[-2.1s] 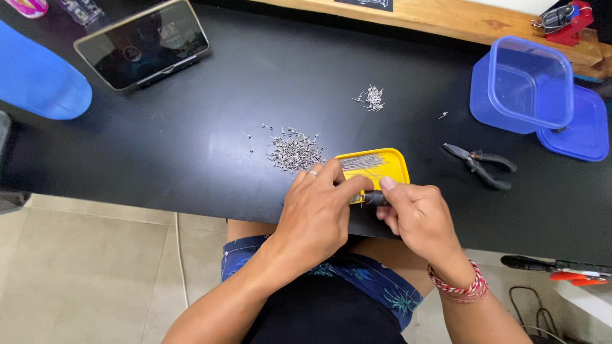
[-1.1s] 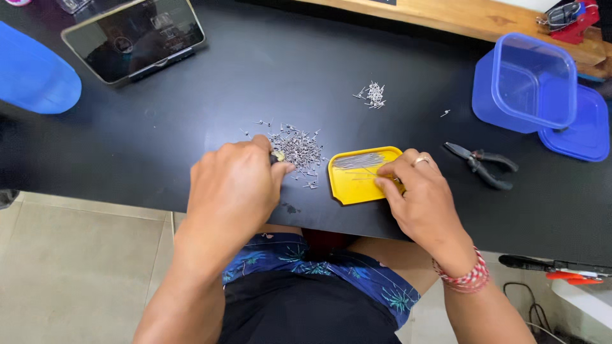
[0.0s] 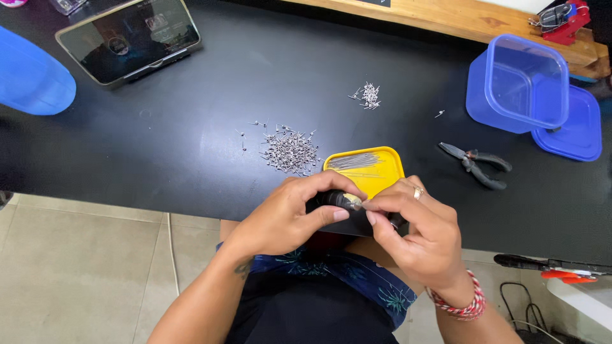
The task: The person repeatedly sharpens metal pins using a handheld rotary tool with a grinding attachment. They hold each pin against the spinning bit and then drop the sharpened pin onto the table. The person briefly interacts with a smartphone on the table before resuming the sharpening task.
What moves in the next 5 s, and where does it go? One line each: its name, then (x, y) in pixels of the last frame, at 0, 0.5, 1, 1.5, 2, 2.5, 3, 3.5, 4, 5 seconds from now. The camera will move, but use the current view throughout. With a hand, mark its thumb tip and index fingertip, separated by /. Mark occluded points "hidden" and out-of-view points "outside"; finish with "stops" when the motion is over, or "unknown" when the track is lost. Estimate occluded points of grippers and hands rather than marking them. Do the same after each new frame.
black-handled tool with yellowish collar and thin metal rod: (338, 200) (328, 193) (342, 198) (353, 200) (350, 197) (348, 195) (345, 192) (335, 188) (276, 162) (340, 202)
black tape-wrapped turning tool with round metal end: (397, 221) (377, 192) (371, 196) (374, 200) (369, 194) (377, 191) (377, 191) (403, 182) (401, 195) (397, 224)
thin metal pin: (361, 205) (347, 196) (356, 213) (356, 216) hidden hidden hidden hidden hidden hidden
thin metal pin: hidden hidden hidden hidden hidden hidden hidden hidden (355, 171) (363, 212)
left hand: (345, 211)/(360, 196) (334, 203)/(346, 188) (342, 206)/(350, 192) (346, 199)/(361, 194) (345, 193)/(362, 192) (346, 191)/(364, 187) (342, 199)/(351, 185) (348, 195)/(353, 183) (280, 172)/(263, 173) (341, 209)/(361, 196)
right hand: (368, 210)/(367, 211) (372, 201)/(378, 188) (376, 196)/(373, 181) (391, 177)/(374, 225) (380, 188)/(372, 188) (371, 194)/(379, 178) (372, 196)/(376, 178) (402, 191)/(405, 174) (370, 173)/(372, 176) (367, 213)/(368, 212)

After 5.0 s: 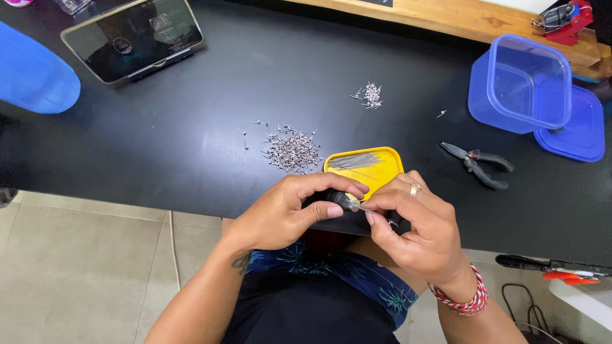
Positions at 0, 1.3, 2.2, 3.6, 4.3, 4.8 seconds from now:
black-handled tool with yellowish collar and thin metal rod: (341, 200) (341, 196) hidden (270, 156) (302, 173) (271, 159)
black tape-wrapped turning tool with round metal end: (398, 222) (370, 195) (371, 193) hidden hidden hidden
left hand: (342, 206)/(363, 194) (340, 205)/(349, 191) (341, 190)/(358, 189) (283, 163)/(259, 159) (321, 182)/(321, 157) (291, 163)/(283, 139)
right hand: (368, 210)/(369, 210) (372, 206)/(371, 182) (386, 174)/(385, 216) (368, 173)/(368, 174) (353, 173)/(361, 176) (345, 172)/(361, 174)

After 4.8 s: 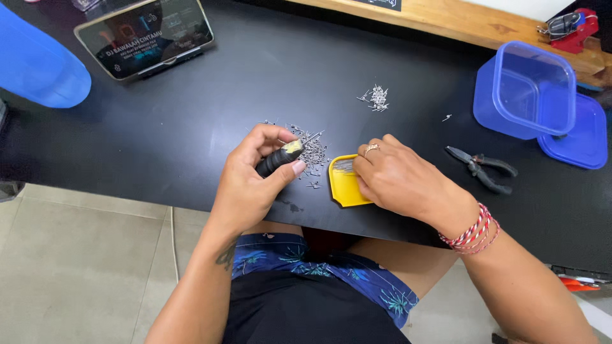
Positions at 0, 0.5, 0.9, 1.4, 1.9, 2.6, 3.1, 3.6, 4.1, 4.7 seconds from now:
black-handled tool with yellowish collar and thin metal rod: (280, 158) (321, 178) (349, 199) (340, 195) (327, 189) (335, 194) (335, 197) (342, 198) (342, 193) (342, 188)
black tape-wrapped turning tool with round metal end: hidden (396, 180) (400, 218) (397, 211) (375, 187) (380, 186) (379, 191) (370, 197) (371, 192) (371, 185)
thin metal pin: hidden hidden (374, 212) (366, 198) (346, 191) (352, 200) (353, 202) (356, 216) (353, 206) hidden
left hand: (300, 162)/(293, 138) (334, 189)/(340, 166) (352, 207)/(372, 195) (351, 207)/(358, 189) (334, 196)/(345, 182) (339, 202)/(348, 190) (341, 205)/(350, 193) (340, 207)/(347, 191) (341, 196)/(356, 187) (338, 193)/(348, 181)
right hand: (352, 173)/(367, 175) (372, 182)/(378, 183) (379, 207)/(378, 212) (369, 204)/(371, 202) (373, 195)/(379, 182) (377, 193)/(373, 192) (377, 201)/(373, 200) (372, 209)/(373, 187) (363, 206)/(371, 183) (372, 194)/(378, 181)

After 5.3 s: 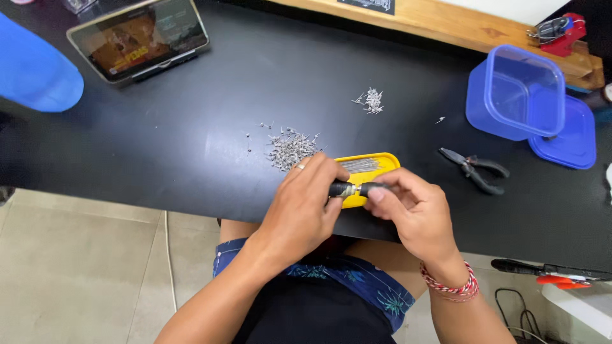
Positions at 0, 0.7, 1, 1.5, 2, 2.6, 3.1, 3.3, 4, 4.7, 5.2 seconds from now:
black-handled tool with yellowish collar and thin metal rod: (340, 189) (312, 170) (381, 253) (475, 187) (465, 188) (461, 186) (458, 184) (458, 183) (330, 190) (304, 175) (330, 186)
black tape-wrapped turning tool with round metal end: (374, 189) hidden hidden hidden hidden hidden hidden hidden (389, 217) (395, 205) (399, 196)
left hand: (338, 198)/(347, 179) (314, 181)/(319, 177) (392, 269)/(401, 242) (135, 62)/(143, 60) (144, 28)/(124, 13) (154, 49)/(119, 7) (173, 75)/(177, 57) (315, 175)/(323, 170) (350, 197)/(355, 184) (321, 181)/(319, 163) (333, 196)/(347, 176)
right hand: (373, 190)/(369, 183) (435, 199)/(436, 199) (353, 254)/(357, 227) (444, 180)/(442, 186) (433, 183)/(434, 183) (430, 181)/(432, 182) (428, 180)/(428, 182) (428, 180)/(428, 182) (351, 218)/(354, 193) (362, 165)/(364, 165) (376, 191)/(379, 195)

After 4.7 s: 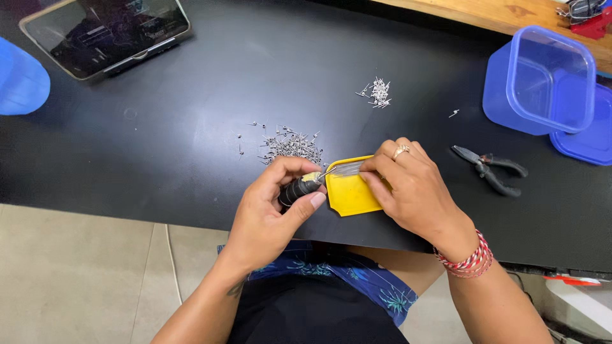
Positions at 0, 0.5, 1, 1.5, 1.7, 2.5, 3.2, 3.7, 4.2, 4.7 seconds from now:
black-handled tool with yellowish collar and thin metal rod: (299, 187) (329, 203) (340, 220) (329, 211) (325, 206) (338, 213) (349, 209) (342, 206) (335, 203) (269, 159)
black tape-wrapped turning tool with round metal end: (401, 223) (407, 214) (397, 238) (380, 238) (378, 206) (369, 211) (366, 206) (369, 208) (388, 199) (423, 196)
thin metal pin: hidden hidden (362, 231) (349, 214) (345, 210) (353, 232) (354, 223) (354, 217) hidden hidden
left hand: (319, 194)/(317, 172) (332, 215)/(348, 192) (340, 232)/(359, 212) (343, 216)/(352, 205) (332, 213)/(343, 197) (337, 223)/(345, 206) (335, 211)/(360, 199) (339, 210)/(362, 203) (341, 216)/(345, 191) (281, 166)/(248, 173)
right hand: (365, 170)/(367, 169) (381, 208)/(385, 212) (370, 229)/(369, 231) (352, 217)/(354, 217) (367, 221)/(370, 202) (375, 223)/(370, 202) (375, 193)/(383, 246) (383, 190)/(378, 232) (382, 205)/(382, 185) (399, 181)/(393, 179)

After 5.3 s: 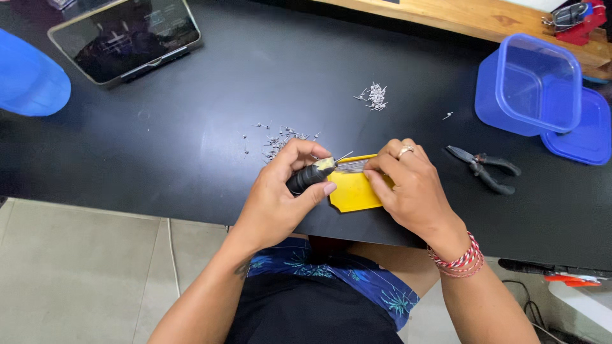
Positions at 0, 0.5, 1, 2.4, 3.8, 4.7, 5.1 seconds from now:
black-handled tool with yellowish collar and thin metal rod: (311, 175) (334, 192) (336, 198) (335, 202) (345, 191) (296, 164) (388, 167)
black tape-wrapped turning tool with round metal end: (410, 198) (403, 206) (401, 227) (365, 200) (367, 189) (399, 191) hidden
thin metal pin: hidden hidden (368, 211) (350, 224) hidden hidden hidden
left hand: (331, 186)/(325, 158) (335, 202)/(352, 181) (338, 208)/(356, 190) (333, 212)/(342, 199) (330, 194)/(351, 187) (304, 172)/(292, 166) (377, 187)/(376, 149)
right hand: (368, 168)/(370, 167) (385, 197)/(389, 203) (377, 215)/(365, 209) (370, 205)/(369, 187) (359, 196)/(368, 171) (378, 190)/(375, 180) (368, 186)/(369, 180)

